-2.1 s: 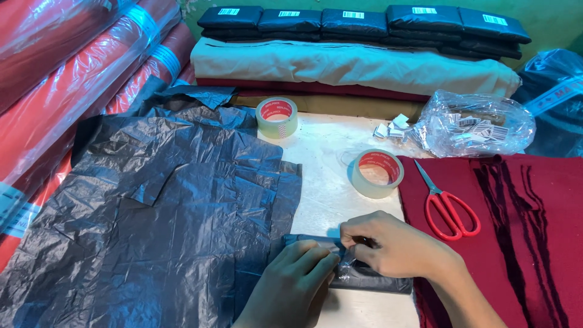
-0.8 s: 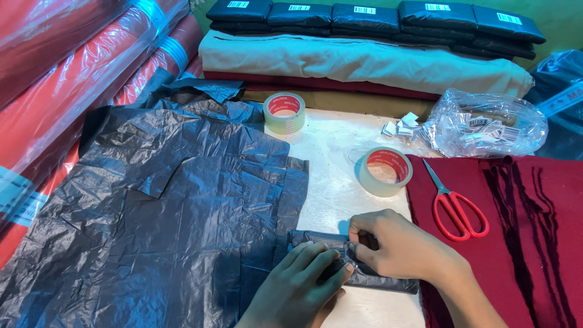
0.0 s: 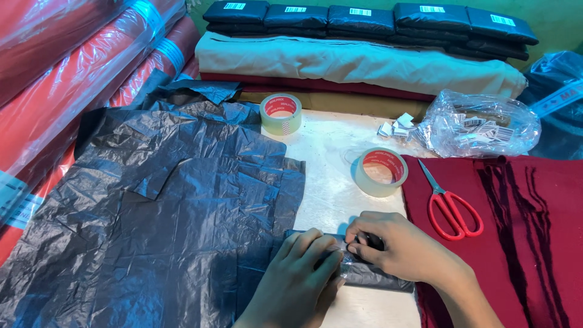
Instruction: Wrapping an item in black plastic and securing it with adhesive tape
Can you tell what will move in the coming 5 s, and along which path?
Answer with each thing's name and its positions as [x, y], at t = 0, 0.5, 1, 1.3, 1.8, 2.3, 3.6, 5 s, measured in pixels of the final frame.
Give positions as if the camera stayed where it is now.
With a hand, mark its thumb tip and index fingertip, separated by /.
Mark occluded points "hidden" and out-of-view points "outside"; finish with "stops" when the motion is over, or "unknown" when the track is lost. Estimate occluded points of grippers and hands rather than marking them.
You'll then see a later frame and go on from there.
black plastic-wrapped package: [349, 262] [349, 269] [350, 242] [355, 220] [365, 248] [370, 255] [333, 216] [334, 216]
left hand: [343, 277]/[344, 252] [316, 284]/[314, 262] [343, 242]/[344, 231] [349, 210]/[351, 204] [369, 233]/[371, 222] [374, 241]/[374, 234] [317, 195]/[320, 197] [326, 200]/[323, 192]
right hand: [351, 246]/[348, 247] [357, 255]/[355, 248] [366, 234]/[368, 217] [379, 230]/[376, 215] [386, 217]/[374, 218] [384, 212]/[380, 207] [353, 246]/[364, 253] [354, 263]/[347, 244]

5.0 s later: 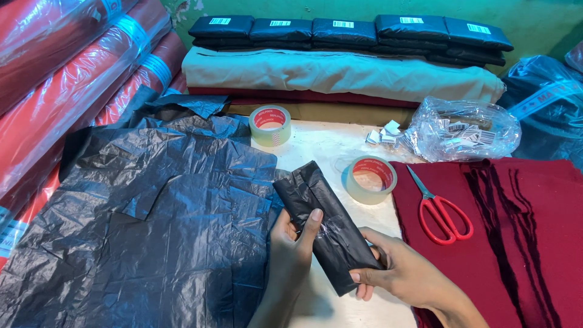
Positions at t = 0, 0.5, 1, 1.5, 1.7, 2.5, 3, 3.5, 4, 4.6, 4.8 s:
black plastic-wrapped package: [327, 228] [326, 226] [325, 225] [324, 225] [318, 219] [369, 266] [370, 270] [370, 271] [359, 276] stops
left hand: [318, 212]/[315, 204] [317, 212]/[313, 201] [315, 211]/[308, 194] [314, 211]/[307, 195] [307, 207]/[300, 193] [372, 249]/[370, 238] [373, 254]/[366, 249] [373, 257]/[363, 255] [352, 230]/[352, 239] [348, 227]/[353, 224] [349, 227]/[330, 220]
right hand: [349, 275]/[342, 254] [346, 269]/[349, 258] [345, 268]/[358, 265] [358, 276]/[361, 267] [359, 269]/[358, 265] [388, 220]/[383, 221] [386, 218]/[383, 216] [384, 220]/[387, 217] [372, 225]/[375, 217] [365, 225]/[364, 223] [366, 223]/[382, 223]

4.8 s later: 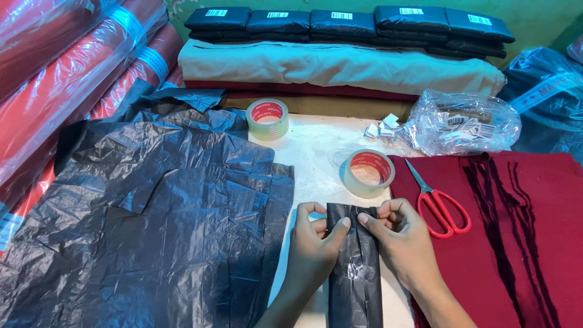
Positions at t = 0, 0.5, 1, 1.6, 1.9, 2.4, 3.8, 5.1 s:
black plastic-wrapped package: [354, 269] [353, 268] [353, 267] [353, 269] [353, 270] [354, 272] [354, 277] [359, 282]
clear tape roll with red core: [367, 173] [367, 173] [367, 173] [367, 173] [367, 173] [367, 173] [367, 173] [350, 195]
left hand: [346, 220]/[327, 214] [340, 218]/[337, 219] [337, 214]/[339, 219] [339, 220]/[340, 214] [339, 222]/[340, 221] [335, 227]/[342, 220] [349, 262]/[350, 242] [359, 270]/[357, 237]
right hand: [363, 217]/[379, 217] [365, 217]/[370, 214] [365, 218]/[363, 217] [364, 221]/[361, 219] [367, 224]/[364, 219] [356, 228]/[353, 212] [366, 250]/[356, 241] [361, 221]/[358, 217]

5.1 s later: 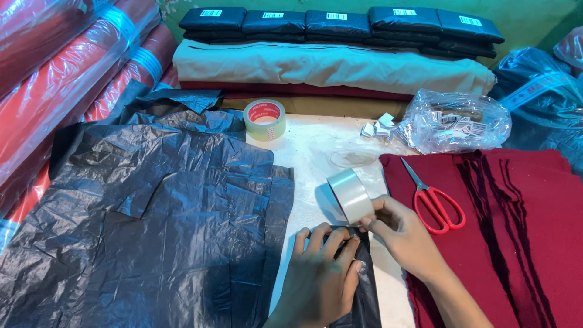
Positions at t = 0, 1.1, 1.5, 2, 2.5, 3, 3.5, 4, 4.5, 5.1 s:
clear tape roll with red core: [350, 196] [355, 195] [356, 199] [357, 202] [356, 203] [360, 201] [365, 201] [358, 202] [358, 202] [363, 204]
left hand: [361, 270]/[359, 237] [358, 266]/[357, 236] [360, 266]/[358, 235] [359, 264]/[359, 238] [348, 233]/[339, 202] [366, 225]/[358, 225] [371, 229]/[367, 221] [368, 226]/[364, 223] [368, 229]/[363, 224] [373, 232]/[370, 227]
right hand: [362, 221]/[358, 217] [368, 220]/[377, 192] [373, 221]/[380, 207] [371, 223]/[375, 217] [376, 221]/[375, 205] [382, 218]/[385, 201] [391, 218]/[392, 208] [386, 212]/[391, 208] [389, 216]/[387, 203] [397, 213]/[398, 216]

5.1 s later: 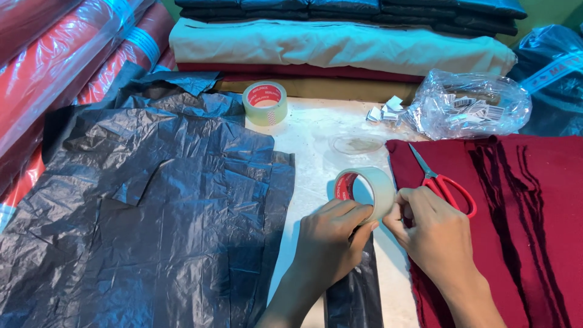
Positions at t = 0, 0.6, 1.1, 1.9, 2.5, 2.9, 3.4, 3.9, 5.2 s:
clear tape roll with red core: [364, 192] [361, 189] [367, 191] [354, 179] [356, 174] [363, 177] [358, 175] [359, 177] [358, 184]
red-handled scissors: [440, 185] [440, 185] [440, 185] [440, 185] [440, 185] [440, 185] [436, 181] [435, 174] [417, 185]
left hand: [374, 222]/[371, 216] [371, 217]/[363, 217] [371, 215]/[366, 207] [359, 184]/[344, 141] [356, 160]/[362, 143] [368, 162]/[370, 158] [361, 166]/[366, 137] [362, 170]/[367, 140] [361, 178]/[375, 151]
right hand: [401, 202]/[402, 205] [393, 208]/[405, 198] [391, 205]/[393, 205] [378, 166]/[380, 160] [378, 157]/[378, 157] [381, 143]/[395, 125] [427, 184]/[448, 175] [436, 188]/[421, 174] [417, 200]/[402, 173]

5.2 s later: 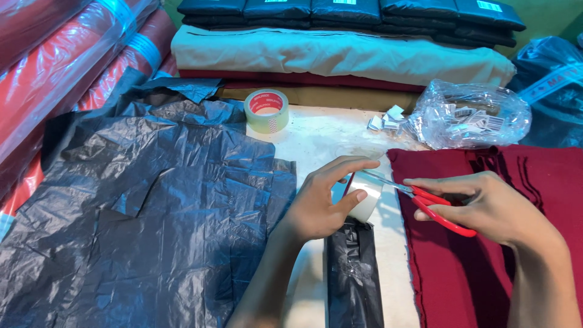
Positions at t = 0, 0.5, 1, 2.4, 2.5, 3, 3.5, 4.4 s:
clear tape roll with red core: [361, 196] [360, 197] [347, 184] [348, 168] stops
red-handled scissors: [421, 198] [440, 183] [427, 176] [436, 185] stops
left hand: [364, 190]/[378, 163] [358, 177]/[362, 149] [342, 164]/[339, 152] [328, 212]/[318, 210] [328, 219]/[321, 214] [332, 224]/[323, 215] [334, 221]/[331, 219] [341, 232]/[342, 233]
right hand: [419, 212]/[404, 183] [437, 189]/[439, 178] [424, 186]/[436, 166] [365, 219]/[362, 216] [364, 220]/[365, 217] [367, 225]/[364, 220] [369, 229]/[366, 223] [362, 241]/[356, 238]

